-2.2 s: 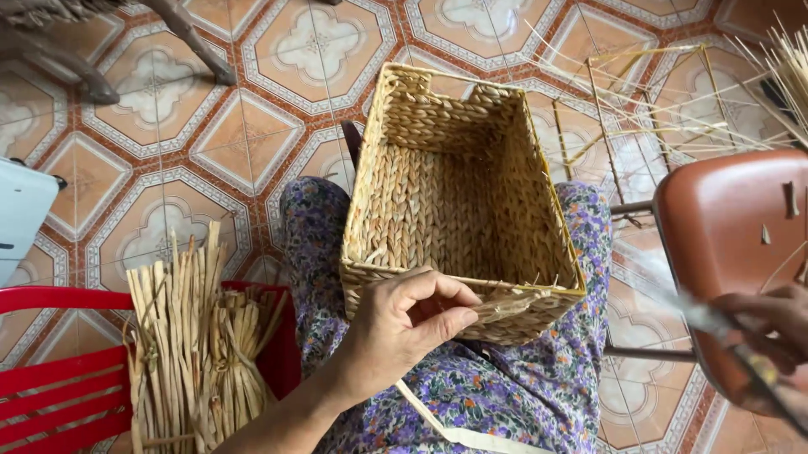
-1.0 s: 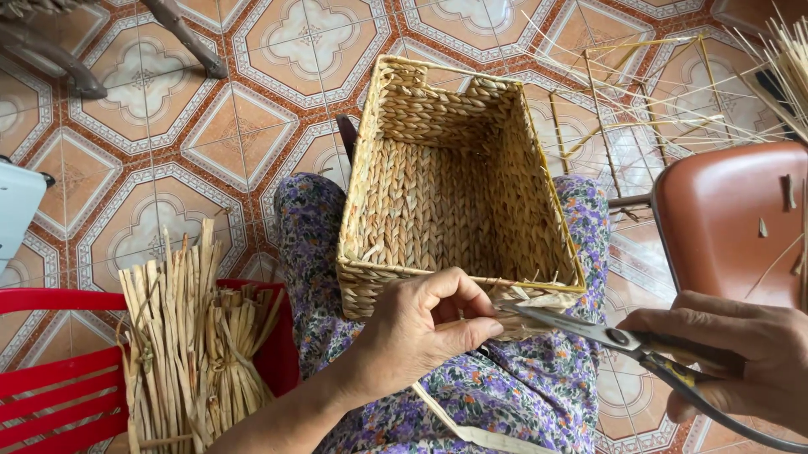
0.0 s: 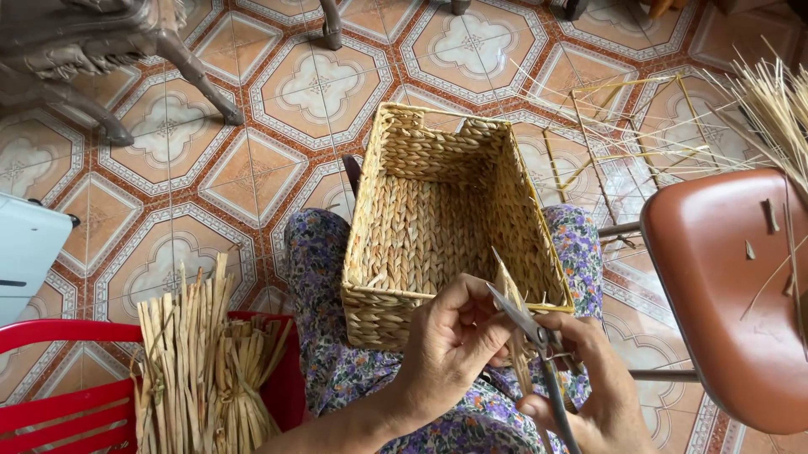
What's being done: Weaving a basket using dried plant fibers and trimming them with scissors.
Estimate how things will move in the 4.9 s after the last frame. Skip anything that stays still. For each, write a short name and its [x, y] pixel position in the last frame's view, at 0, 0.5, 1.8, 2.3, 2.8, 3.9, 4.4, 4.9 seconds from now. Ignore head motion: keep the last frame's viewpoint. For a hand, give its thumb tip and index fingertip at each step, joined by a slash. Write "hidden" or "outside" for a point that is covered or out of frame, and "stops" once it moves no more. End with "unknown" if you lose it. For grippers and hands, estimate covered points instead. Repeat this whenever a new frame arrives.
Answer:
woven rectangular basket: [447, 231] [447, 231] [447, 231] [447, 231] [446, 211] [441, 213] [444, 210] [448, 212]
large metal scissors: [543, 346] [532, 349] [728, 282] stops
long dried fiber strand: [521, 368] [519, 357] [599, 324] [655, 452] [542, 316] [502, 301] [538, 325] [622, 260]
left hand: [509, 319]/[503, 315] [511, 319]/[504, 317] [451, 309]/[448, 310] [481, 332]/[484, 311] [496, 305]/[491, 298] [496, 304]/[491, 296] [501, 293]/[491, 293] [512, 305]/[497, 300]
right hand: [518, 403]/[547, 320] [517, 402]/[534, 327] [706, 325]/[677, 308] [685, 344]/[673, 331] [564, 334]/[568, 316] [508, 310]/[516, 294] [555, 357]/[566, 331] [594, 243]/[570, 228]

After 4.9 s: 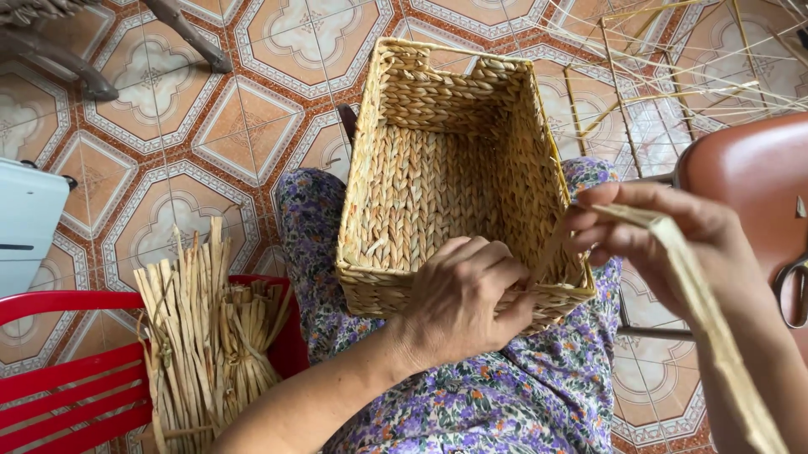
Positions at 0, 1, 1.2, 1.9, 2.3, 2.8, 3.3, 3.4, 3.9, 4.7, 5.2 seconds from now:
woven rectangular basket: [458, 184] [468, 181] [471, 181] [474, 179] [475, 174] [481, 178] [482, 177] [478, 178] [481, 178] [470, 181] [468, 181]
long dried fiber strand: [669, 240] [625, 148] [622, 162] [600, 143] [577, 146] [568, 149] [558, 150] [552, 151] [550, 155] [531, 244] [565, 347]
left hand: [533, 291]/[515, 284] [531, 278]/[510, 276] [532, 275]/[513, 274] [535, 275]/[512, 274] [529, 294]/[515, 277] [534, 293]/[520, 268] [533, 289]/[515, 275] [528, 292]/[511, 275] [532, 288]/[515, 273] [525, 279]/[503, 279] [521, 274]/[501, 275]
right hand: [634, 220]/[605, 200] [673, 67]/[670, 45] [640, 98]/[617, 127] [551, 214]/[544, 226] [541, 219]/[541, 227] [537, 236]/[534, 238] [534, 236]/[529, 231] [528, 236]/[528, 232] [523, 243]/[520, 243] [553, 361]/[560, 347] [563, 385]/[551, 348]

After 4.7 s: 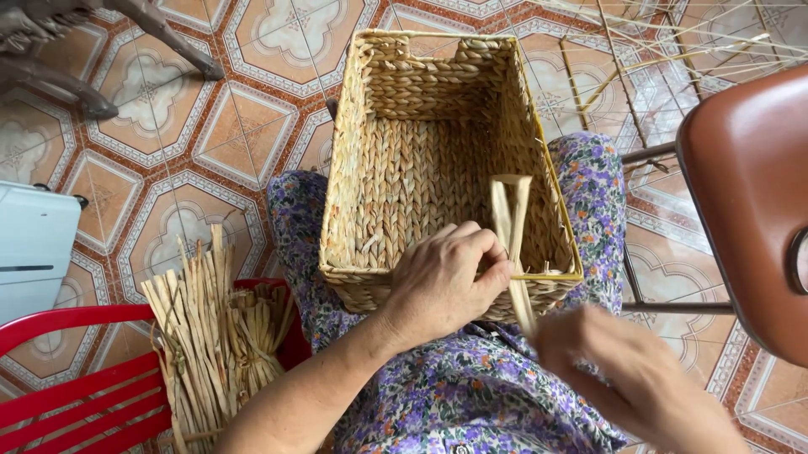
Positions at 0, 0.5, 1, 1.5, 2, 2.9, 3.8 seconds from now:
long dried fiber strand: [514, 233] [552, 338] [631, 295] [551, 102] [590, 125] [550, 161] [529, 172]
left hand: [511, 269]/[490, 270] [507, 265]/[488, 266] [512, 285]/[511, 275] [511, 266]/[499, 266] [512, 269]/[503, 270] [528, 288]/[513, 259] [520, 274]/[501, 274]
right hand: [540, 353]/[545, 339] [548, 378]/[534, 341] unknown

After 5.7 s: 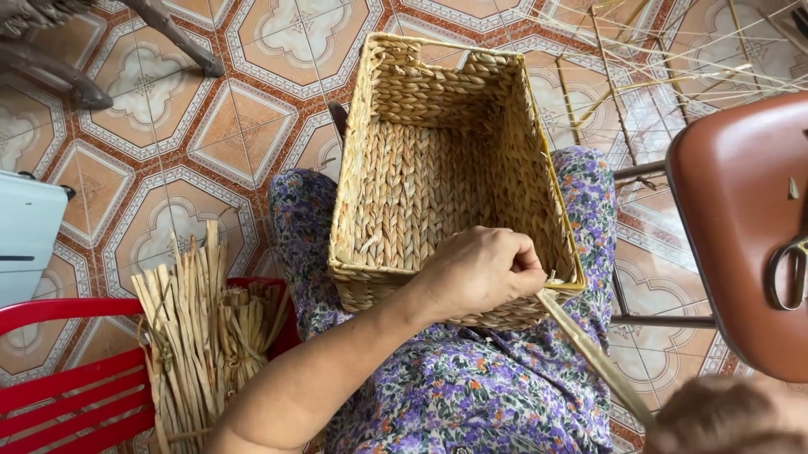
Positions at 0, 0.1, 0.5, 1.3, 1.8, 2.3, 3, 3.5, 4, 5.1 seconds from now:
long dried fiber strand: [600, 361] [621, 314] [562, 127] [564, 180] [548, 183] [556, 189] [603, 374] [622, 352] [668, 292] [632, 199]
left hand: [538, 275]/[527, 278] [537, 273]/[527, 279] [536, 278]/[513, 277] [529, 294]/[513, 271] [529, 292]/[519, 257] [539, 279]/[513, 270] [530, 274]/[506, 269] [535, 277]/[517, 266] [535, 287]/[535, 280] [550, 299]/[535, 281]

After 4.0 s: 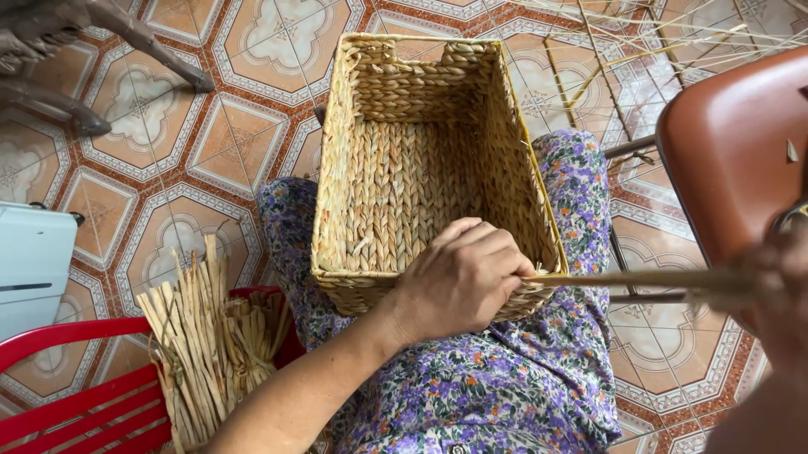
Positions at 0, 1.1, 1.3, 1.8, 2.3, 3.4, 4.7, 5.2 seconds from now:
long dried fiber strand: [656, 279] [615, 186] [598, 187] [574, 188] [580, 194] [587, 189] [588, 200] [574, 199]
left hand: [521, 284]/[520, 277] [540, 294]/[524, 276] [537, 294]/[521, 270] [537, 295]/[526, 256] [542, 291]/[526, 272] [552, 294]/[539, 279] [552, 286]/[532, 275] [542, 288]/[528, 253]
right hand: [791, 281]/[795, 254] [587, 151]/[568, 161] [556, 169]/[547, 176] [529, 196]/[527, 206] [540, 224]/[531, 214] [550, 227]/[536, 201] [550, 247]/[521, 186] [545, 252]/[516, 197]

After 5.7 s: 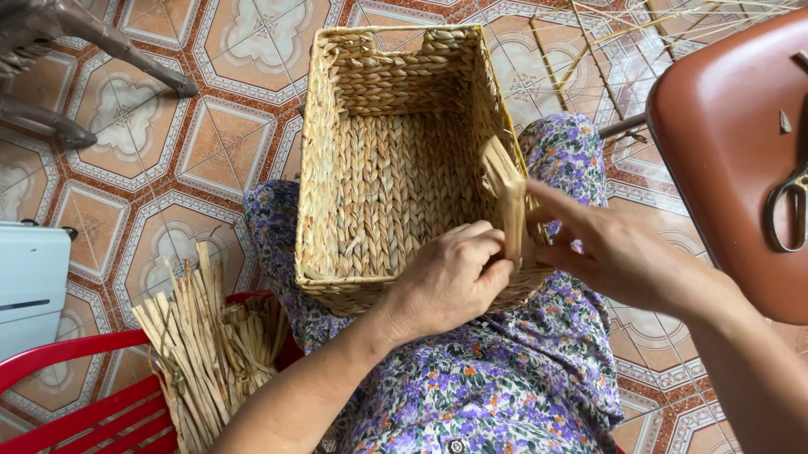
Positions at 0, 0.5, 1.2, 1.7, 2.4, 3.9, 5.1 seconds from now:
long dried fiber strand: [510, 189] [514, 225] [639, 338] [592, 357] [540, 127] [562, 170] [530, 190]
left hand: [510, 265]/[504, 263] [510, 261]/[494, 261] [513, 261]/[505, 253] [539, 267]/[522, 264] [523, 254]/[502, 265] [534, 282]/[511, 248] [532, 268]/[516, 251]
right hand: [545, 250]/[527, 193] [563, 325]/[559, 309] [636, 349]/[622, 340] [649, 412]/[620, 390] [550, 113]/[567, 70] [541, 169]/[531, 181] [525, 241]/[512, 220]

